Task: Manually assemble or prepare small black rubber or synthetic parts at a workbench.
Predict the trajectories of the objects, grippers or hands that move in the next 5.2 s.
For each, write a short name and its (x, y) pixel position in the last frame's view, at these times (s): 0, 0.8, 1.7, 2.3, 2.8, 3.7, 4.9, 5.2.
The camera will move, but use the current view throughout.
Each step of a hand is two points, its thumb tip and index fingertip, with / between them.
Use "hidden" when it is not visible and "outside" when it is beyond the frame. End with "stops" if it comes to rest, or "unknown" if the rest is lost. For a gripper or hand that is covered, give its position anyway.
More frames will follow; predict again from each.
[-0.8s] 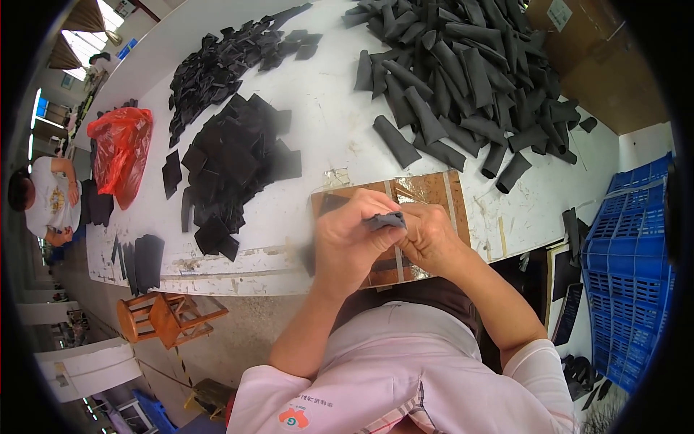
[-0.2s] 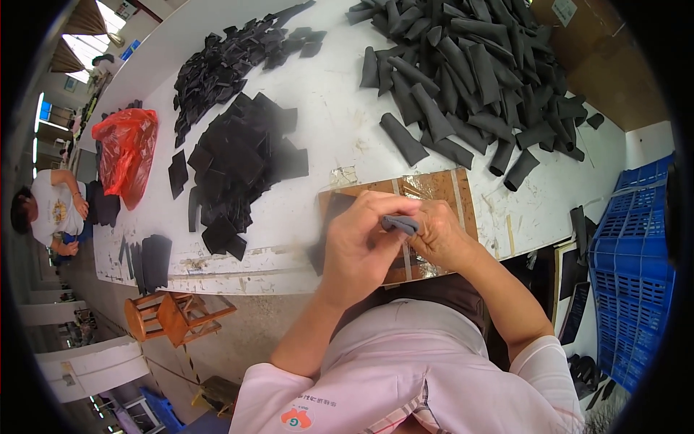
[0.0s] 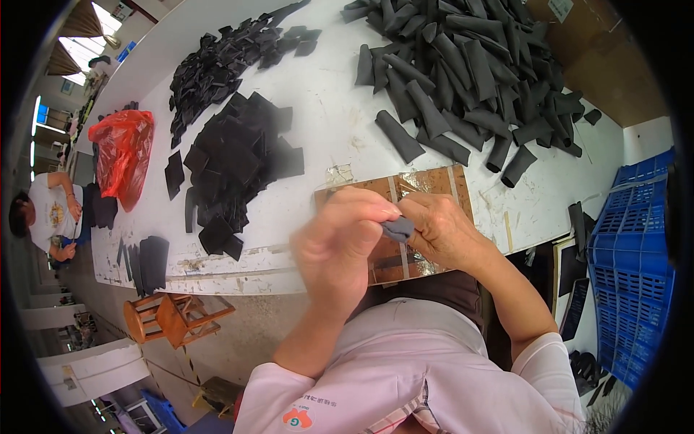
dark gray fabric sleeve: (398, 228) (451, 59) hidden hidden hidden hidden hidden hidden
dark gray fabric sleeve: (337, 203) (337, 203) (328, 215) (384, 283) (392, 305) (385, 260) (348, 258) (358, 215)
left hand: (379, 229)/(388, 214) (317, 195)/(308, 189) (324, 212)/(313, 218) (370, 288)/(364, 275) (377, 282)/(379, 276) (376, 266)/(373, 245) (333, 228)/(348, 192) (343, 201)/(356, 179)
right hand: (393, 237)/(398, 220) (444, 103)/(419, 118) (380, 275)/(389, 272) (393, 276)/(401, 265) (404, 292)/(405, 282) (391, 263)/(396, 260) (388, 203)/(395, 223) (386, 190)/(389, 210)

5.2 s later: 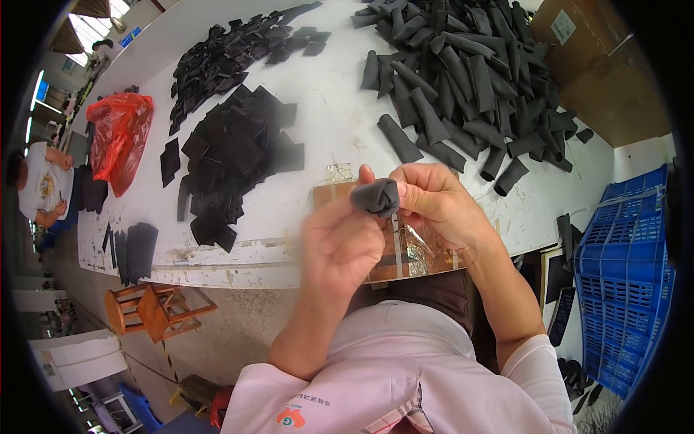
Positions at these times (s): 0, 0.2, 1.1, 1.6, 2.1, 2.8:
dark gray fabric sleeve: (375, 199) (376, 204) (353, 218) (406, 211) (373, 221) hidden
left hand: (347, 194)/(362, 172) (346, 204)/(359, 191) (350, 225)/(354, 212) (418, 225)/(409, 214) (340, 211)/(354, 202) (368, 256)/(359, 230)
right hand: (392, 185)/(392, 205) (389, 189)/(394, 213) (383, 235)/(399, 216) (392, 230)/(397, 225) (383, 234)/(392, 228) (383, 280)/(389, 244)

